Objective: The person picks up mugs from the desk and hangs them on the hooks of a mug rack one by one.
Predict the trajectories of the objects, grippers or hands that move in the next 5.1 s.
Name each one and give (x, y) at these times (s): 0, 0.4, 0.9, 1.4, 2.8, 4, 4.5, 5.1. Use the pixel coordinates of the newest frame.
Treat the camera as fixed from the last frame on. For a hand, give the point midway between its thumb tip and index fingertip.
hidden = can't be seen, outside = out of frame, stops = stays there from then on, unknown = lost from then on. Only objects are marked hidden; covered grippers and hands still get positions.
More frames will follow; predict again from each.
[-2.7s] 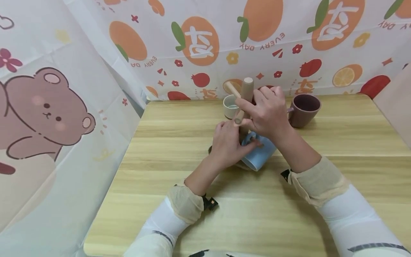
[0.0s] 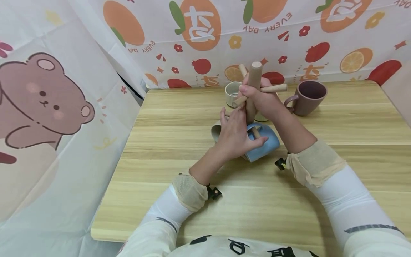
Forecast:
purple mug: (309, 98) (309, 98) (309, 98) (309, 98) (309, 98) (301, 102) stops
light blue mug: (263, 143) (263, 143) (263, 143) (250, 148) (243, 152) stops
right hand: (231, 89) (231, 88) (231, 87) (233, 89) (249, 88) (281, 88) (282, 93) (289, 93)

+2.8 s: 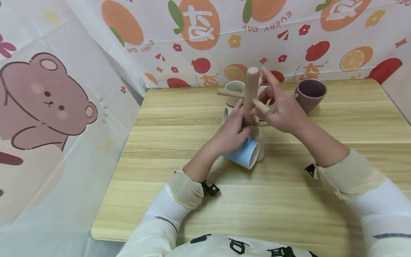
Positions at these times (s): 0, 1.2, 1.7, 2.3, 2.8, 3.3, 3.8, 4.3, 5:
purple mug: (310, 94) (300, 101) (299, 103) (302, 102) (302, 103) (300, 107) (295, 118) (287, 126) (282, 132)
right hand: (248, 89) (280, 87) (282, 92) (288, 92) (292, 91) (291, 92) (283, 103) (271, 111) (264, 116)

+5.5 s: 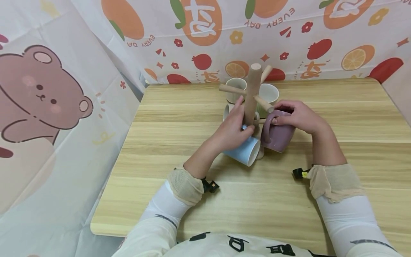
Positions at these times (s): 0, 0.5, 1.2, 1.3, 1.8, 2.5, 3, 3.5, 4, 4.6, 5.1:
purple mug: (278, 131) (276, 133) (275, 135) (274, 135) (273, 134) stops

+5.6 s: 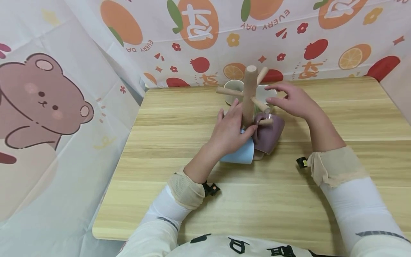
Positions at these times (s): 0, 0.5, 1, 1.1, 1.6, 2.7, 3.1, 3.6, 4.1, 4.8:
pale green ribbed mug: (265, 97) (263, 97) (260, 98) (260, 98) (260, 97) (263, 95) (275, 85) (294, 80) (315, 82) (283, 134)
right hand: (256, 95) (241, 95) (240, 97) (240, 97) (240, 97) (245, 94) (265, 81) (290, 76) (313, 88) (292, 151)

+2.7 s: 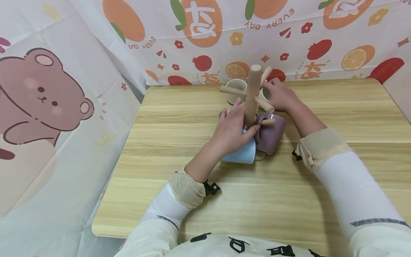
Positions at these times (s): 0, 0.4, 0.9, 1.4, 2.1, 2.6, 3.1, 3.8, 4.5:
pale green ribbed mug: (266, 95) (278, 85) (299, 79) (322, 82) (288, 134) (275, 135) (278, 139) (295, 137) (281, 131)
left hand: (245, 114) (245, 114) (245, 115) (240, 113) (244, 136) (242, 140) (255, 153) (263, 156) (260, 132)
right hand: (247, 93) (268, 80) (295, 76) (320, 88) (298, 152) (278, 152) (281, 130) (292, 121) (274, 116)

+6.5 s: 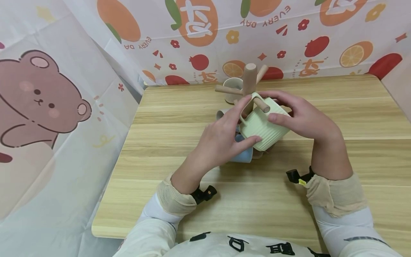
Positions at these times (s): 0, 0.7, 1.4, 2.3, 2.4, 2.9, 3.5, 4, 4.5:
left hand: (246, 119) (240, 111) (238, 104) (241, 101) (241, 101) (243, 102) (242, 103) (238, 106) (192, 81)
right hand: (253, 106) (254, 106) (259, 101) (241, 106) (239, 108) (232, 107) (240, 104) stops

